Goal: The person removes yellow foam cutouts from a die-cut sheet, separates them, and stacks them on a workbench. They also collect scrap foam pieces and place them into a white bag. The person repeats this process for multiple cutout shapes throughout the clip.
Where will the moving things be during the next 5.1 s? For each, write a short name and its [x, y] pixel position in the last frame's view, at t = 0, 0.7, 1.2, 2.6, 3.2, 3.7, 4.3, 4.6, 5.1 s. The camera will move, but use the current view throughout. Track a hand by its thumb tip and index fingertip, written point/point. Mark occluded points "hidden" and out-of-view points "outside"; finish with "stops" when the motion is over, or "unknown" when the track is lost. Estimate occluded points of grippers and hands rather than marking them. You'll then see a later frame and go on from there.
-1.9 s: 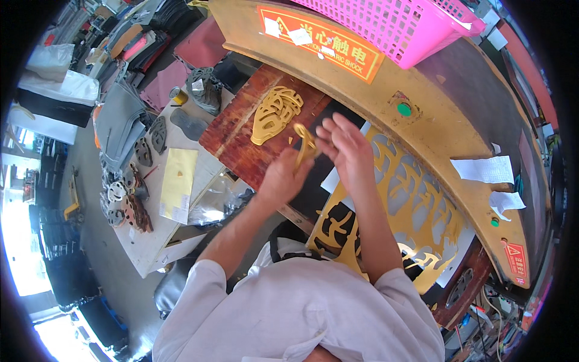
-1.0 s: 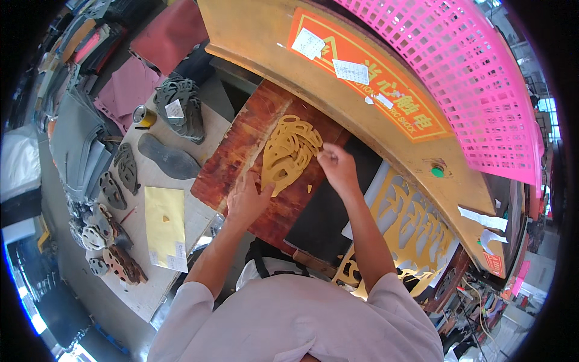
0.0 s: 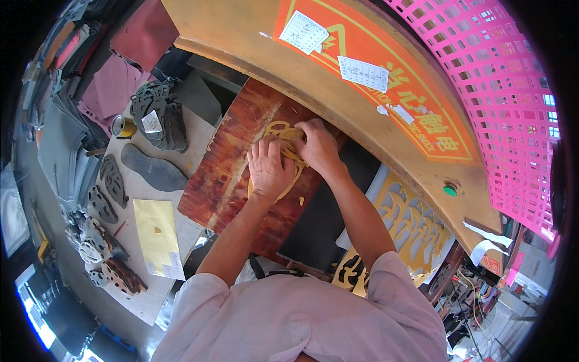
stack of yellow foam cutouts: [279, 156] [279, 156] [279, 156] [279, 156] [279, 156] [279, 156] [281, 163] [278, 161] [278, 171]
small yellow foam scraps: hidden hidden hidden hidden hidden [325, 143] [286, 204] [280, 202] [286, 208]
left hand: [285, 157]/[282, 144] [284, 145]/[280, 139] [287, 150]/[283, 144] [283, 154]/[283, 142] [285, 155]/[285, 144] [281, 152]/[282, 141] [268, 145]/[251, 118] [268, 159]/[238, 142] [274, 170]/[258, 161]
right hand: [300, 136]/[299, 129] [304, 140]/[300, 133] [302, 140]/[297, 133] [299, 129]/[297, 122] [296, 128]/[296, 125] [328, 145]/[327, 138] [289, 202]/[286, 192] [283, 201]/[281, 184] [289, 214]/[281, 195]

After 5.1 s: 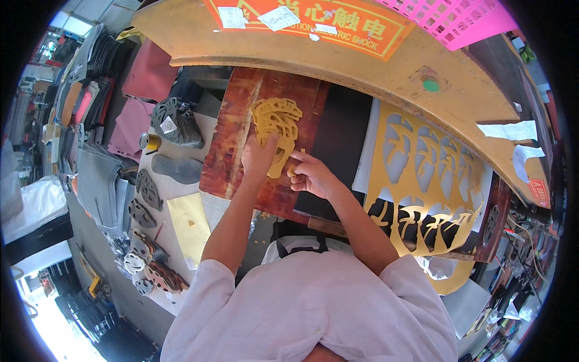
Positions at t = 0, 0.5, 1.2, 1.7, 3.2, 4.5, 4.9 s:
stack of yellow foam cutouts: [275, 133] [252, 158] stops
small yellow foam scraps: [293, 167] [379, 226] hidden hidden hidden hidden hidden
large yellow foam sheet: [425, 176] [425, 176] [427, 195] [422, 226] [427, 183] stops
dark metal cutting die: [491, 224] [491, 224] [491, 224] [491, 224] [491, 224] [487, 222] [403, 143]
left hand: [274, 135]/[262, 135] [231, 162]/[212, 155] [346, 194]/[339, 203] [332, 243]/[325, 247] [371, 165]/[372, 153] [355, 201]/[347, 192] [356, 209]/[353, 205]
right hand: [296, 170]/[287, 156] [387, 229]/[381, 223] [461, 232]/[463, 230] [443, 284]/[442, 281] [469, 175]/[474, 170] [484, 229]/[487, 220] [395, 166]/[405, 151]

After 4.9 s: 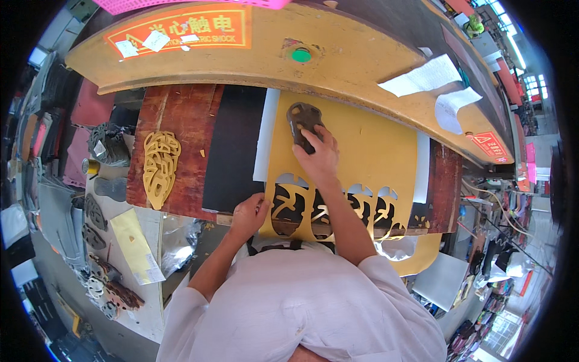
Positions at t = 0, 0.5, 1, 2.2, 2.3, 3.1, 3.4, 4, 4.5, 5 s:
large yellow foam sheet: [348, 167] [348, 167] [348, 167] [340, 132] [339, 132] [360, 178] stops
dark metal cutting die: [306, 126] [303, 130] [299, 118] hidden hidden [293, 133] [326, 156] [333, 154] [330, 157] hidden
red sliding press table with mat: [233, 149] [233, 149] [235, 129] [227, 111] [225, 110] [227, 157] [227, 157] [227, 157] [227, 157] [234, 120]
bunch of yellow foam cutouts: hidden hidden hidden hidden hidden hidden [311, 151] [201, 199] [223, 108] [223, 108]
left hand: [266, 201]/[264, 198] [258, 201]/[259, 200] [257, 154]/[255, 159] [268, 110]/[262, 116] [268, 110]/[262, 116] [275, 163]/[277, 176] [297, 192]/[292, 187] [198, 217]/[207, 225] [256, 233]/[256, 231] [259, 132]/[254, 137]
right hand: [298, 150]/[307, 133] [291, 158]/[300, 133] [359, 151]/[361, 145] [359, 139]/[361, 143] [359, 138]/[361, 142] [281, 160]/[288, 135] [330, 164]/[324, 144] [341, 161]/[330, 146] [320, 183]/[325, 167] [434, 137]/[442, 137]

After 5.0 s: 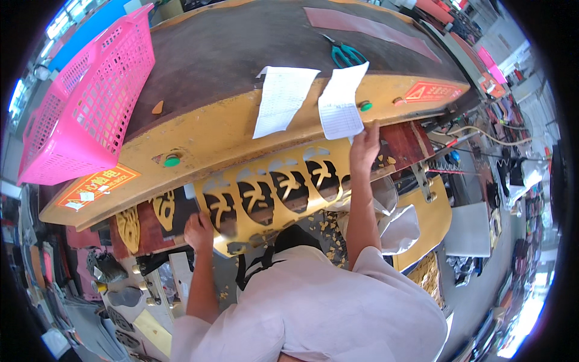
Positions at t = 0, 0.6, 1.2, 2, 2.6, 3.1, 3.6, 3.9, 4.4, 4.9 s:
large yellow foam sheet: [271, 192] [261, 184] [295, 241] [295, 241] [295, 241] [295, 241] [295, 241] [295, 241] [295, 241] [272, 182]
dark metal cutting die: hidden hidden [258, 164] [268, 211] [293, 206] [289, 206] [307, 201] [295, 182] hidden hidden
red sliding press table with mat: [181, 210] [173, 205] [184, 221] [186, 256] [186, 256] [186, 256] [186, 256] [186, 256] [168, 213] [175, 198]
bunch of yellow foam cutouts: [165, 209] [165, 209] [165, 209] [240, 248] [263, 228] [231, 273] [199, 274] [210, 270] [186, 211] [186, 203]
left hand: [201, 213]/[200, 219] [199, 192]/[197, 197] [174, 226]/[159, 233] [251, 252]/[262, 254] [297, 232]/[295, 226] [235, 277]/[237, 267] [212, 286]/[211, 279] [223, 283]/[219, 282] [190, 217]/[190, 223] [189, 201]/[187, 205]
right hand: [361, 127]/[372, 119] [298, 167]/[303, 168] [311, 197]/[312, 192] [271, 242]/[265, 221] [299, 216]/[291, 199] [301, 213]/[291, 200] [311, 226]/[309, 210] [296, 206]/[293, 189] [353, 121]/[356, 111] [312, 168]/[318, 171]

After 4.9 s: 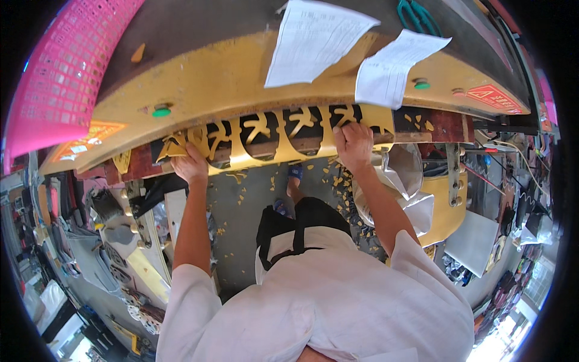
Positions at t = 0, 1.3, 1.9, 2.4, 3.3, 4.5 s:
large yellow foam sheet: [285, 138] [298, 185] stops
dark metal cutting die: hidden [352, 175] [346, 174] [367, 166] hidden [355, 135]
red sliding press table with mat: [160, 152] [179, 216] [179, 216] [179, 216] [159, 154] [180, 212]
bunch of yellow foam cutouts: [184, 146] [289, 185] [244, 204] [215, 248] [193, 144] [289, 157]
left hand: [188, 144]/[187, 146] [315, 202]/[310, 200] [229, 223]/[233, 220] [220, 259]/[218, 255] [196, 146]/[195, 152] [311, 166]/[306, 162]
right hand: [337, 129]/[343, 135] [353, 177]/[347, 155] [354, 173]/[346, 152] [358, 187]/[363, 168] [376, 114]/[380, 102] [346, 160]/[353, 132]

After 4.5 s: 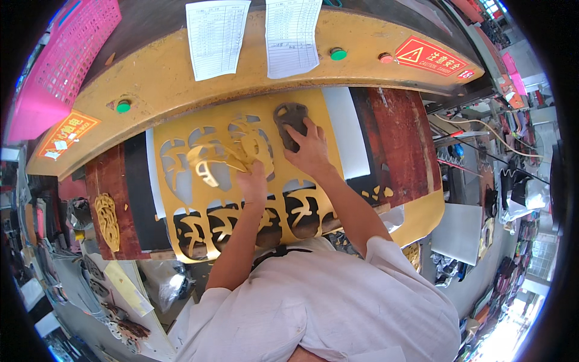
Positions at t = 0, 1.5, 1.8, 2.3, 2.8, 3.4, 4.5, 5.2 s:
dark metal cutting die: [292, 126] [400, 212] [412, 205] [387, 153] [389, 164] stops
bunch of yellow foam cutouts: [235, 152] [230, 190] [231, 190] [244, 208] [250, 215] [250, 235] stops
left hand: [254, 157]/[251, 156] [234, 215]/[227, 209] [235, 214]/[228, 209] [243, 232]/[240, 227] [261, 231]/[256, 221] [252, 249]/[254, 239] [249, 249]/[252, 236] [245, 245]/[254, 235]
right hand: [287, 149]/[291, 123] [419, 212]/[400, 195] [424, 203]/[410, 194] [382, 166]/[388, 152] [268, 221]/[265, 219] [260, 226]/[264, 215] [272, 248]/[268, 229] [260, 251]/[261, 232]

